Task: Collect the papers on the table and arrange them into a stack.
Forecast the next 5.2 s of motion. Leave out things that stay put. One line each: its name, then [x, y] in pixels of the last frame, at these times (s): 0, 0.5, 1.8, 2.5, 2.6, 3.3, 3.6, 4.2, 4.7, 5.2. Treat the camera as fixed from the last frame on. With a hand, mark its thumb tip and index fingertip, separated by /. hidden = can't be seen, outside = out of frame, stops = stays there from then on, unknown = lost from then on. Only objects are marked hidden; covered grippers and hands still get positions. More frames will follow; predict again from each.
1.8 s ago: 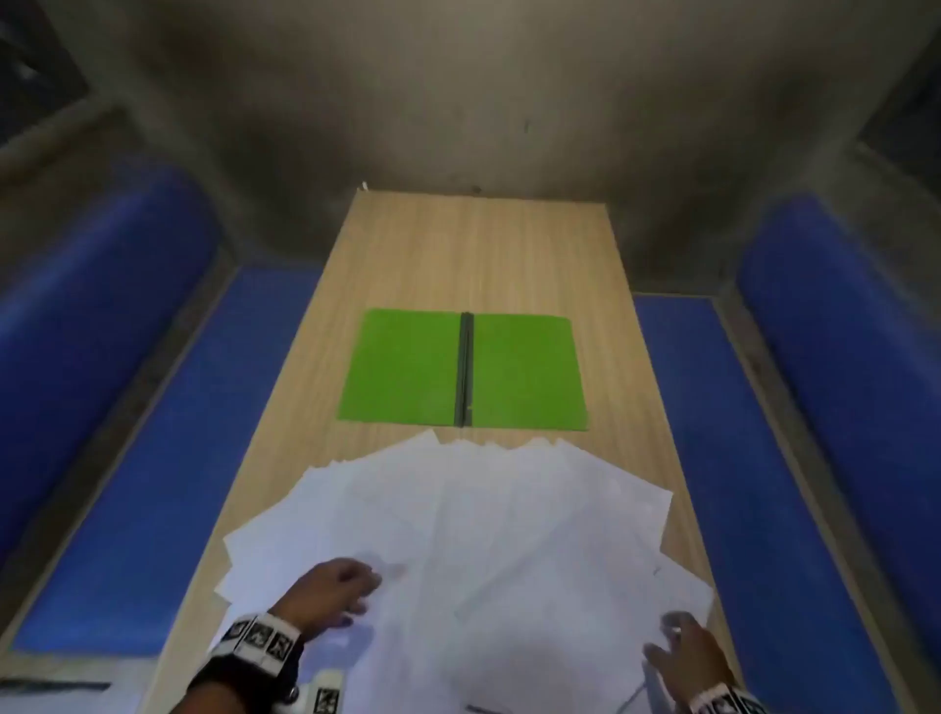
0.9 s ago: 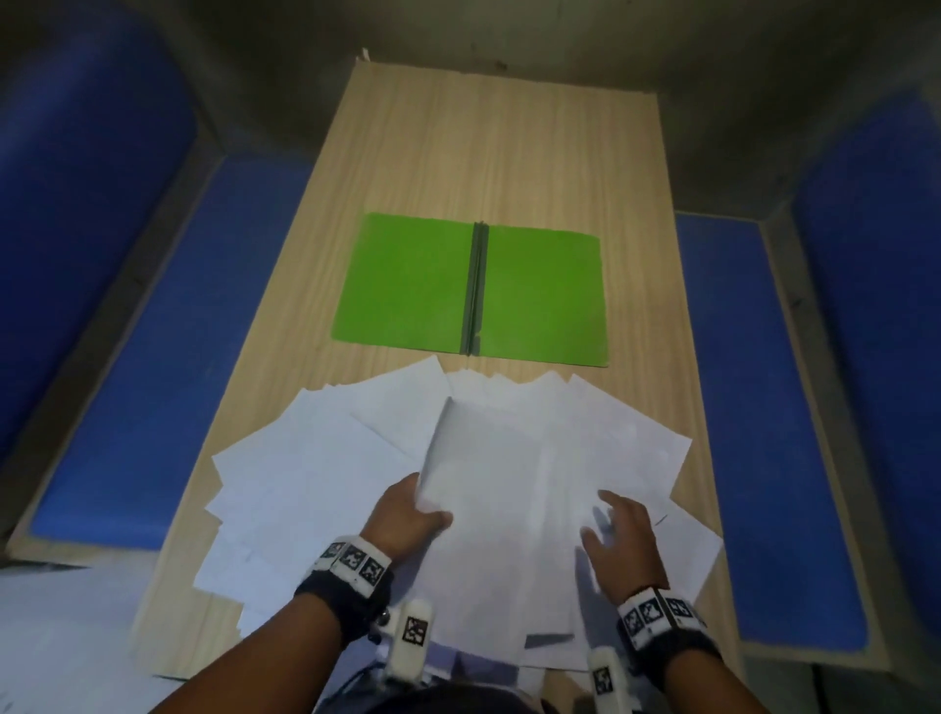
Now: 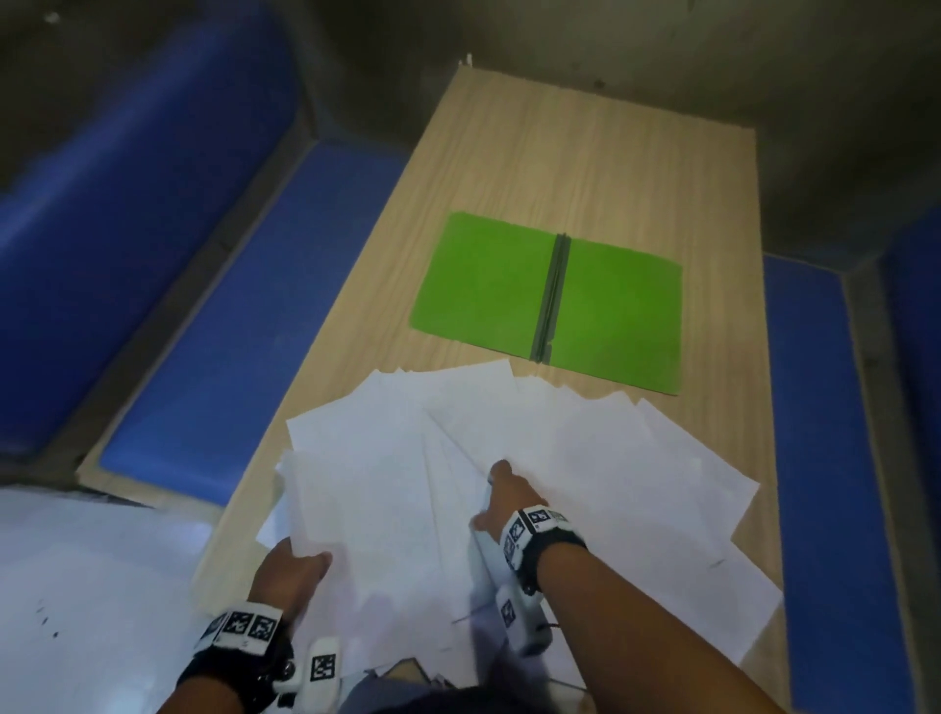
stack of white papers: [368, 530] [322, 539] [423, 528] [366, 526] [375, 529] [372, 493] [432, 539] [443, 532] [314, 519] [279, 503]
small bunch of white sheets: hidden hidden hidden hidden hidden hidden hidden hidden [452, 462] [491, 479]
left hand: [332, 555]/[322, 547] [281, 558]/[271, 534] [349, 490]/[355, 498] [304, 549]/[278, 508] [307, 550]/[284, 509] [304, 502]/[305, 458] [361, 480]/[367, 494] [394, 560]/[390, 517] [264, 566]/[249, 537] [229, 554]/[211, 533]
right hand: [469, 519]/[494, 478] [558, 528]/[574, 524] [504, 515]/[509, 489] [482, 517]/[502, 505] [480, 526]/[495, 524] [640, 437]/[630, 424] [501, 446]/[495, 444] [534, 469]/[537, 460] [489, 466]/[522, 444] [570, 505]/[568, 478]

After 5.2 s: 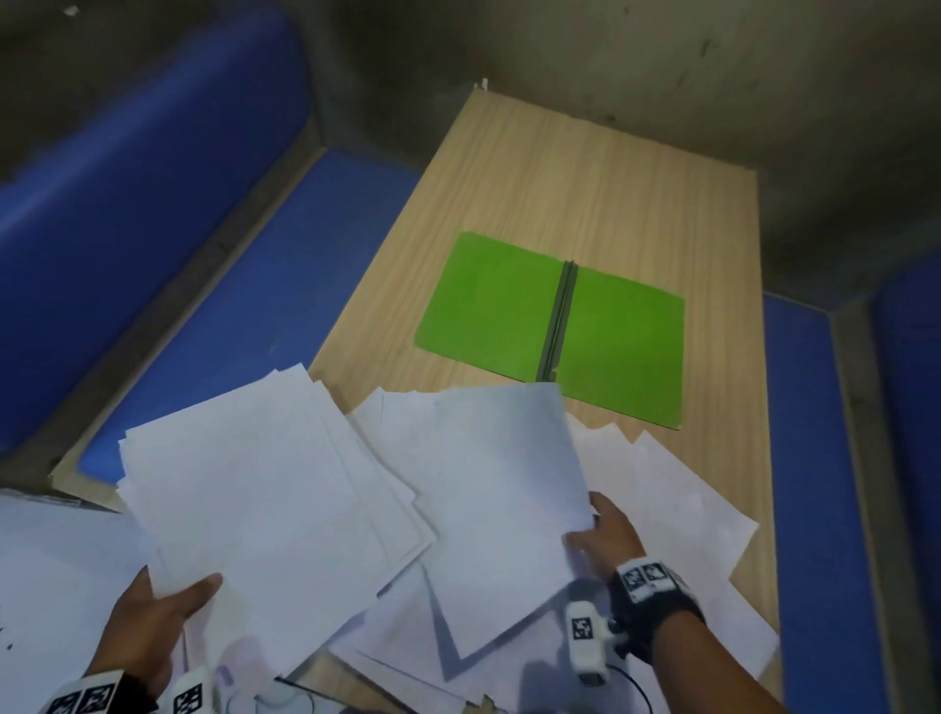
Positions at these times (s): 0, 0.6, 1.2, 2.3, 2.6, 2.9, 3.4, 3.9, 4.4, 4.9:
stack of white papers: [272, 523] [304, 531] [374, 524] [416, 533] [421, 539] [360, 530] [350, 534] [324, 523] [307, 526] [249, 514]
small bunch of white sheets: [493, 508] [522, 552] [560, 509] hidden hidden hidden hidden hidden hidden hidden
small bunch of white sheets: hidden hidden hidden [599, 529] [594, 521] [691, 543] [589, 644] [547, 632] [649, 589] [452, 565]
left hand: [217, 577]/[199, 552] [247, 575]/[233, 546] [330, 570]/[328, 527] [376, 557]/[359, 515] [383, 560]/[364, 521] [328, 552]/[311, 514] [308, 561]/[296, 525] [283, 556]/[270, 518] [270, 559]/[254, 529] [225, 566]/[204, 537]
right hand: [572, 538]/[571, 510] [562, 583]/[585, 562] [616, 550]/[616, 528] [641, 584]/[671, 626] [649, 585]/[654, 589] [727, 610]/[726, 610] [663, 687]/[683, 653] [589, 604]/[601, 548] [710, 585]/[707, 560] [494, 537]/[506, 490]

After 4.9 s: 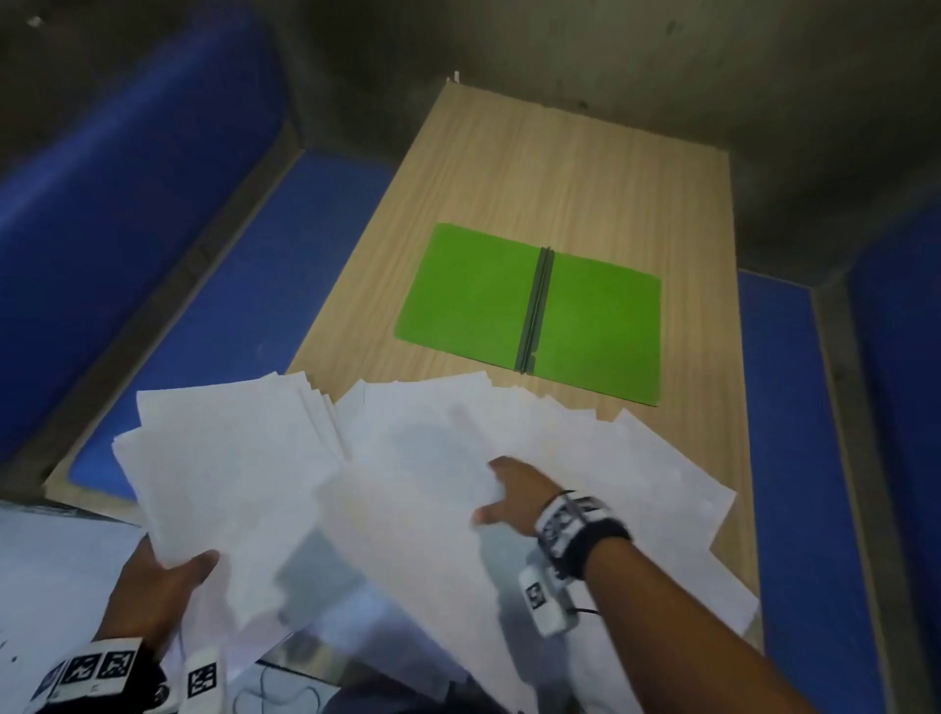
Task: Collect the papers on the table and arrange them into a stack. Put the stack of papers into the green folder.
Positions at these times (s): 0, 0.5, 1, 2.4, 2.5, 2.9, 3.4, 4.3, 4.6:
stack of white papers: [235, 508] [218, 520] [289, 496] [550, 512] [560, 513] [583, 433] [591, 451] [607, 461] [606, 461]
small bunch of white sheets: [434, 545] [416, 556] [563, 546] hidden hidden hidden hidden hidden hidden
left hand: [213, 558]/[191, 532] [212, 557]/[180, 547] [253, 539]/[239, 508] [481, 510]/[504, 495] [470, 457]/[493, 462] [524, 460]/[510, 419] [534, 447]/[518, 417] [554, 387]/[527, 414] [522, 397]/[525, 409]
right hand: [474, 516]/[485, 471] [461, 528]/[470, 491] [593, 567]/[628, 573] [593, 548]/[596, 510] [603, 528]/[618, 482] [620, 484]/[663, 434] [624, 481]/[685, 450] [715, 456]/[684, 477] [712, 461]/[696, 461]

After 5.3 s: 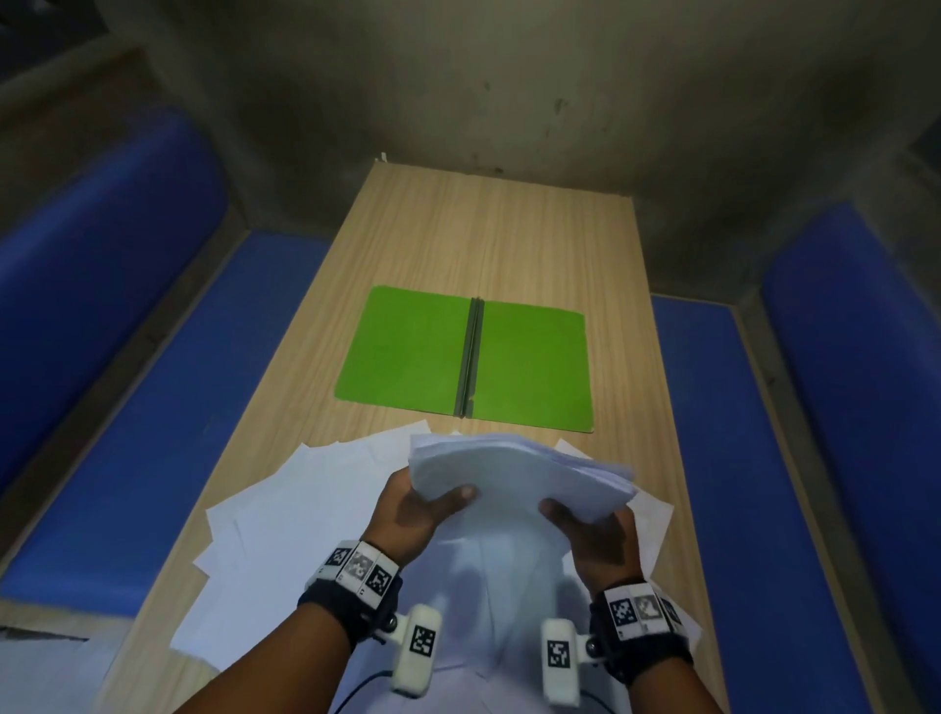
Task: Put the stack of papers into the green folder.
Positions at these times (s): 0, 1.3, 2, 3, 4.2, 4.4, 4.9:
stack of white papers: [515, 478] [272, 538] [259, 571] [304, 584] [305, 591] [315, 583] [312, 582]
loose white paper sheets: hidden [460, 562] [476, 569] [582, 631] [535, 585] [534, 574] [645, 548]
left hand: [471, 492]/[463, 470] [248, 562]/[235, 566] [237, 598]/[223, 602] [273, 604]/[258, 628] [277, 607]/[258, 630] [282, 603]/[268, 618] [279, 599]/[266, 616]
right hand: [542, 506]/[560, 488] [432, 580]/[487, 547] [499, 555]/[547, 564] [601, 672]/[679, 686] [568, 594]/[589, 585] [572, 578]/[592, 566] [696, 559]/[700, 565]

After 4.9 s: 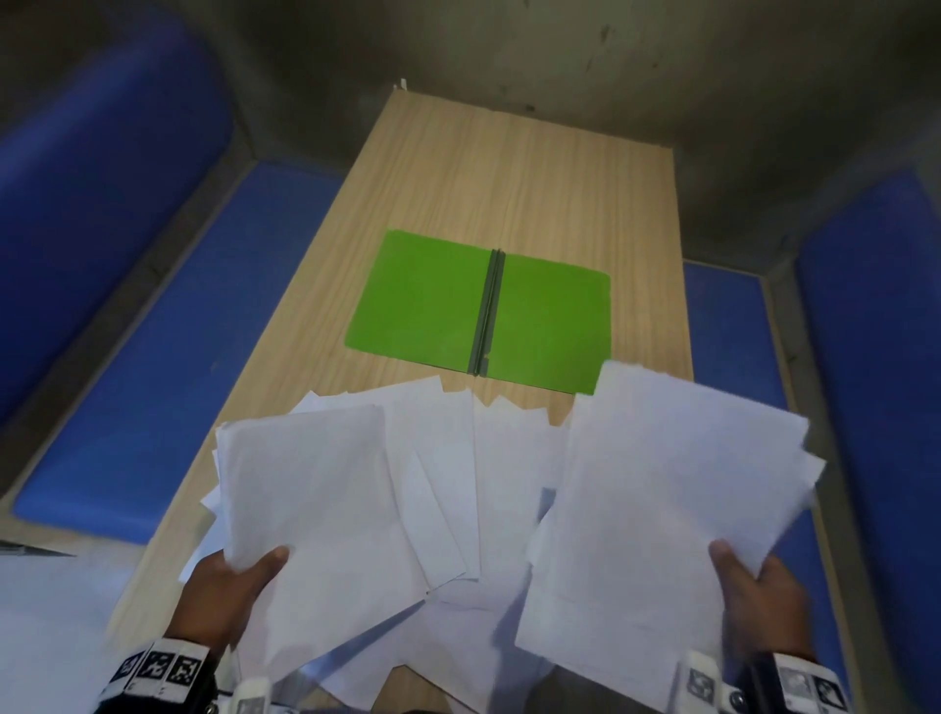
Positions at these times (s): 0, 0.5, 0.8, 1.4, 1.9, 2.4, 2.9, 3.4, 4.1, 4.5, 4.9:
stack of white papers: [321, 530] [221, 553] [228, 571] [232, 544] [287, 550] [344, 531] [473, 571] [485, 548] [507, 505] [520, 446] [527, 451]
loose white paper sheets: [662, 523] [404, 526] [388, 525] [530, 503] [489, 504] [595, 483] hidden hidden hidden hidden hidden
left hand: [288, 545]/[274, 559] [185, 573]/[172, 593] [206, 592]/[194, 603] [198, 569]/[184, 582] [252, 565]/[241, 573] [323, 542]/[313, 535] [385, 541]/[380, 529] [403, 510]/[396, 516] [442, 518]/[439, 484] [463, 475]/[447, 435] [478, 466]/[463, 430]
right hand: [716, 539]/[718, 544] [458, 477]/[482, 468] [415, 505]/[449, 480] [569, 526]/[582, 520] [548, 528]/[557, 521] [609, 549]/[616, 534] [569, 567]/[611, 530] [570, 520]/[576, 515] [569, 512]/[577, 481] [570, 487]/[598, 452] [556, 485]/[577, 458]

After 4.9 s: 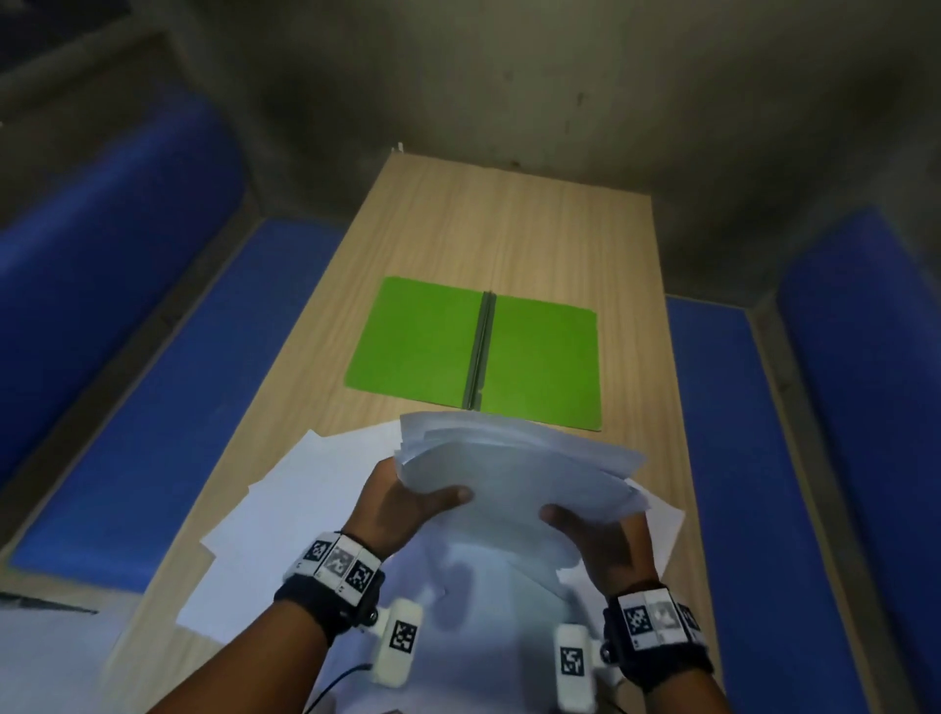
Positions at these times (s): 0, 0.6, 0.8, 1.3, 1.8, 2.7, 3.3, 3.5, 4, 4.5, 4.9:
stack of white papers: [515, 478] [513, 496] [513, 486] [515, 495] [513, 487] [194, 528] [236, 529] [254, 528] [266, 541] [318, 558] [302, 568]
loose white paper sheets: hidden hidden hidden hidden hidden [378, 569] [428, 597] [435, 607] [582, 561] [602, 541] [563, 499]
left hand: [467, 494]/[453, 460] [459, 491]/[433, 428] [465, 425]/[455, 425] [477, 503]/[451, 462] [472, 506]/[464, 475] [187, 552]/[167, 570] [223, 552]/[204, 569] [242, 553]/[219, 569] [255, 564]/[230, 576] [304, 579]/[278, 590] [283, 590]/[257, 614]
right hand: [544, 511]/[563, 484] [548, 515]/[582, 479] [607, 467]/[594, 460] [532, 512]/[553, 489] [532, 518]/[548, 510] [414, 584]/[427, 551] [471, 591]/[494, 546] [477, 601]/[492, 568] [615, 591]/[655, 593] [648, 559]/[651, 561] [601, 495]/[601, 485]

